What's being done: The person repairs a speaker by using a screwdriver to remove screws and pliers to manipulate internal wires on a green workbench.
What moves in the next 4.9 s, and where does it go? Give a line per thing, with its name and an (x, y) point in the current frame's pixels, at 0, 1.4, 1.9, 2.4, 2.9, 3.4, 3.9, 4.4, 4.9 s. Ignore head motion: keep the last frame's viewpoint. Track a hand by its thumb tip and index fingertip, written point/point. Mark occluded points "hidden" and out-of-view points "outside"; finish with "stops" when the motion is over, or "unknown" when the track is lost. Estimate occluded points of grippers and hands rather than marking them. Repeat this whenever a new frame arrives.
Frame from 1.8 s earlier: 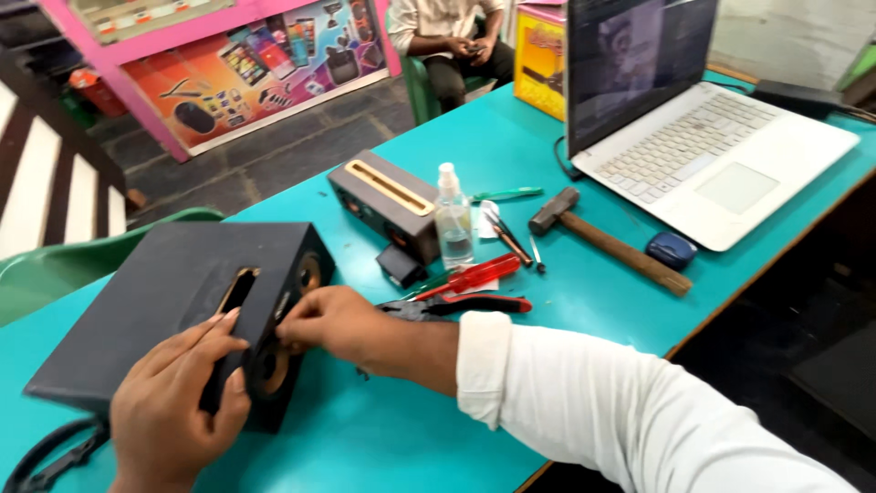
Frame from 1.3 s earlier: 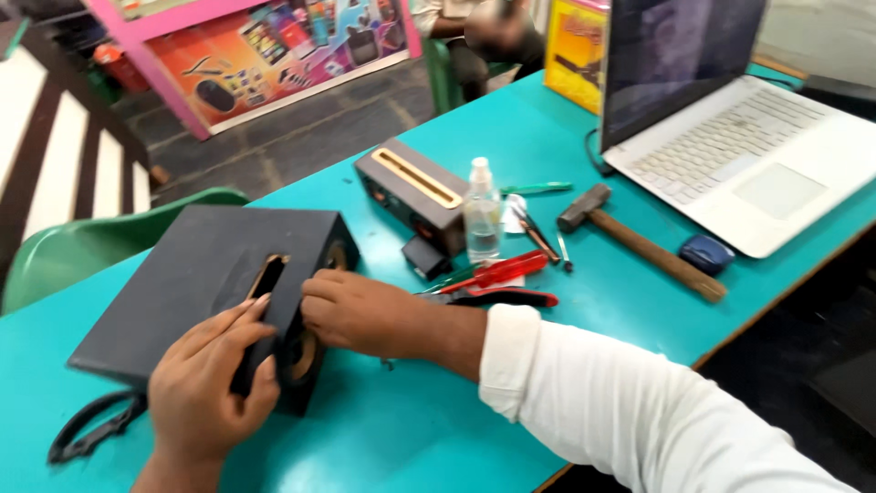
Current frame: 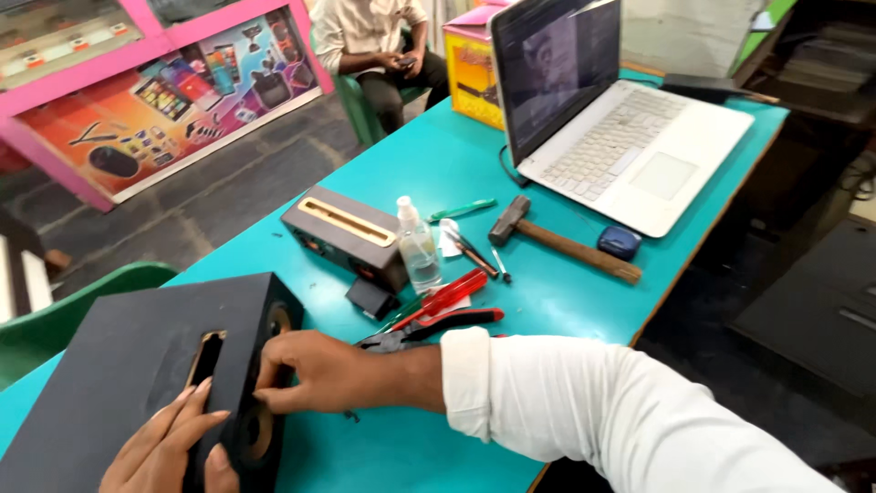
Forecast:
green tester screwdriver: (401, 315) (401, 315) (401, 315) (401, 315) (401, 315) (392, 331) (316, 333) (271, 372) (271, 399)
left hand: (213, 437)/(211, 414) (203, 442)/(201, 420) (207, 446)/(202, 418) (205, 445)/(202, 418) (208, 446)/(206, 418) (207, 444)/(205, 416) (205, 445)/(202, 417) (209, 440)/(199, 409) (225, 434)/(211, 395)
right hand: (261, 406)/(270, 397) (276, 395)/(272, 384) (409, 368)/(415, 332) (398, 307)/(385, 295) (421, 312)/(413, 309) (410, 327)/(407, 312) (341, 341)/(333, 326) (283, 369)/(276, 368) (294, 384)/(291, 391)

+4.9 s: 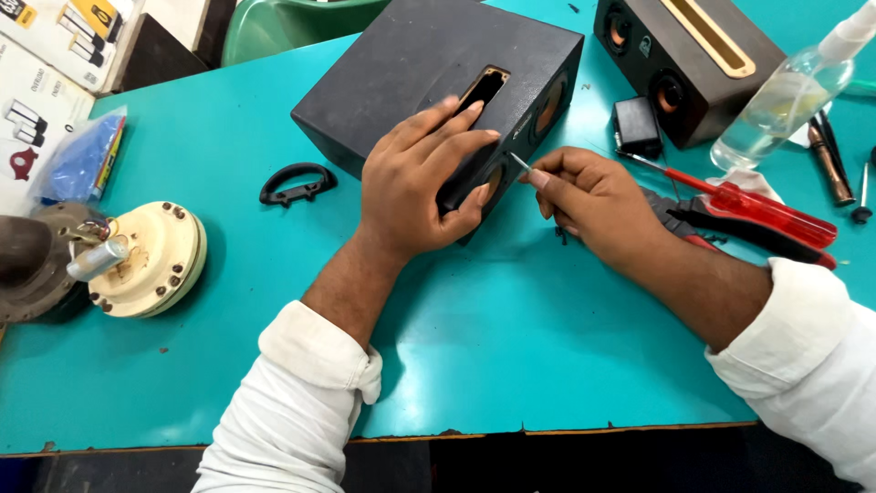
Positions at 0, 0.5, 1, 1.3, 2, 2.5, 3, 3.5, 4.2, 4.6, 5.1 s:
green tester screwdriver: (537, 174) (538, 178) (537, 175) (656, 163) (683, 194) stops
black tweezers: (829, 141) (829, 141) (829, 141) (829, 141) (829, 141) (702, 154) (610, 163) (542, 169) (538, 170) (542, 178) (539, 172)
right hand: (539, 177)/(529, 183) (537, 176)/(521, 185) (534, 174)/(519, 185) (621, 181)/(633, 173) (866, 120)/outside (820, 119)/(847, 127) (830, 95)/(828, 75) (537, 184)/(537, 180) (539, 183)/(534, 174) (535, 167)/(522, 190) (528, 176)/(532, 177)

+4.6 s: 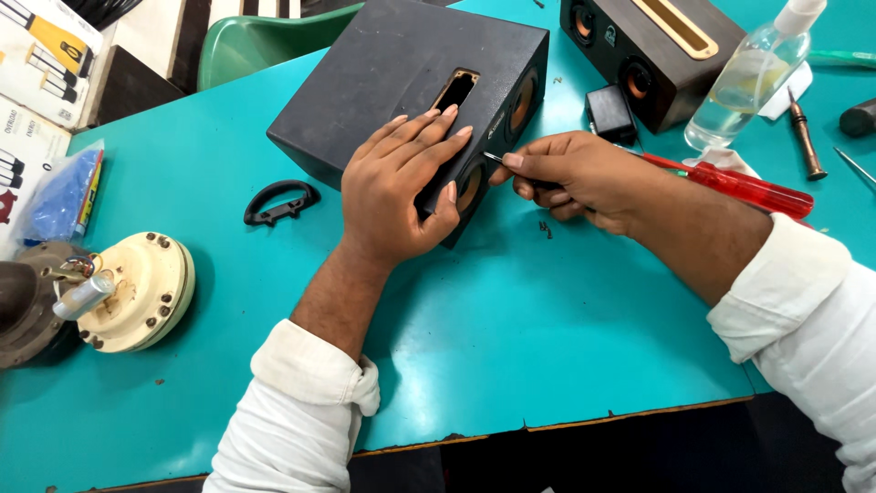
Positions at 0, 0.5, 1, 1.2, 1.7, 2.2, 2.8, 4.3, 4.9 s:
black tweezers: (520, 168) (515, 163) (501, 159) (499, 159) (505, 163) (507, 158) (489, 158) (489, 155) (497, 157)
right hand: (511, 159)/(501, 183) (505, 168)/(509, 169) (504, 165)/(513, 196) (514, 179)/(522, 174) (502, 163)/(502, 192) (503, 166)/(506, 160) (518, 176)/(502, 161) (520, 178)/(503, 150) (513, 165)/(502, 166)

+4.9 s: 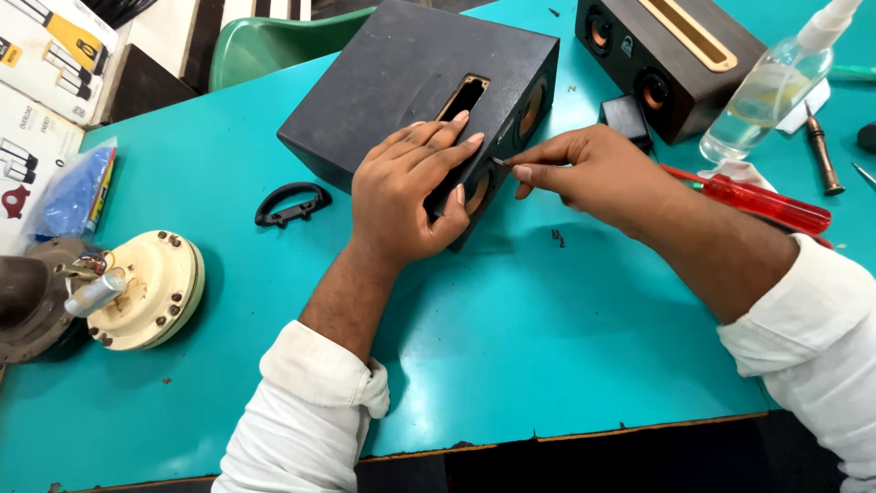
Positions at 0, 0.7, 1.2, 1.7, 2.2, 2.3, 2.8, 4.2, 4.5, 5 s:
black tweezers: (509, 164) (507, 163) (498, 160) (509, 167) (497, 163) (498, 159) (502, 159) (500, 158) (534, 156) (510, 165)
right hand: (524, 173)/(512, 173) (516, 174)/(515, 162) (524, 182)/(508, 162) (514, 176)/(508, 178) (517, 184)/(512, 168) (513, 180)/(507, 163) (518, 181)/(502, 162) (516, 176)/(513, 156) (520, 170)/(523, 156) (511, 176)/(509, 166)

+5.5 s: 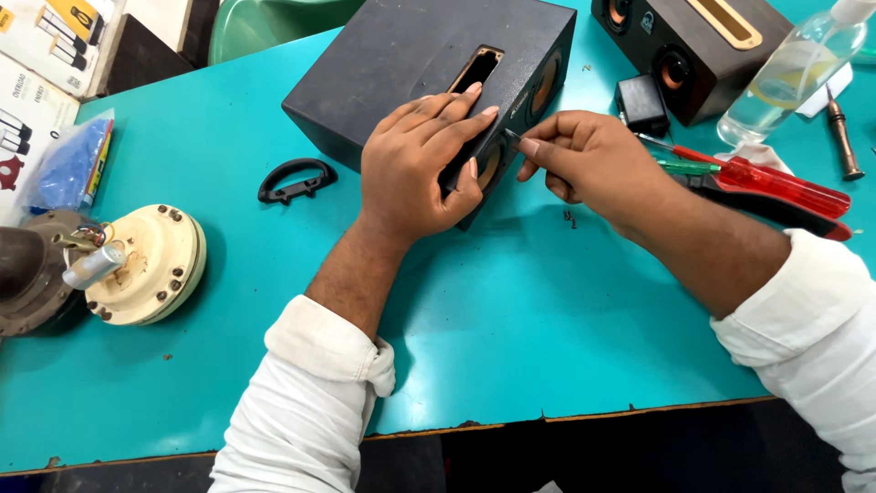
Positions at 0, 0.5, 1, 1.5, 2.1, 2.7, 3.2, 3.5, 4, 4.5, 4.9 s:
black tweezers: (517, 138) (514, 139) (513, 138) (526, 138) (520, 137) (517, 138) (555, 144) (568, 159) hidden hidden hidden
right hand: (525, 146)/(520, 153) (525, 146)/(524, 155) (523, 144)/(525, 154) (529, 150)/(536, 142) (529, 155)/(530, 150) (521, 147)/(518, 136) (557, 154)/(573, 148) (557, 167)/(573, 143) (504, 133)/(507, 138) (500, 139)/(505, 135) (499, 142)/(501, 134)

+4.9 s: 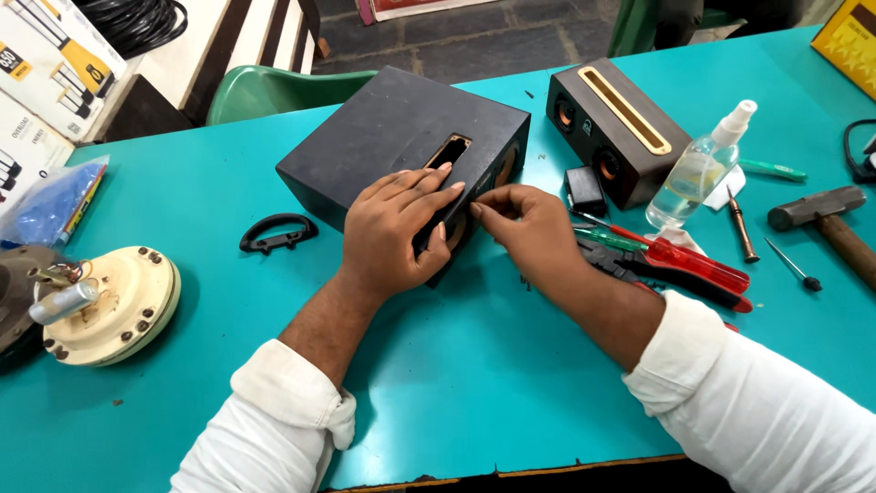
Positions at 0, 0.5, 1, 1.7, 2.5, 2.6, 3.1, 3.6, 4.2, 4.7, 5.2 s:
right hand: (473, 209)/(475, 203) (471, 213)/(480, 211) (477, 215)/(485, 203) (479, 201)/(475, 222) (476, 208)/(475, 214) stops

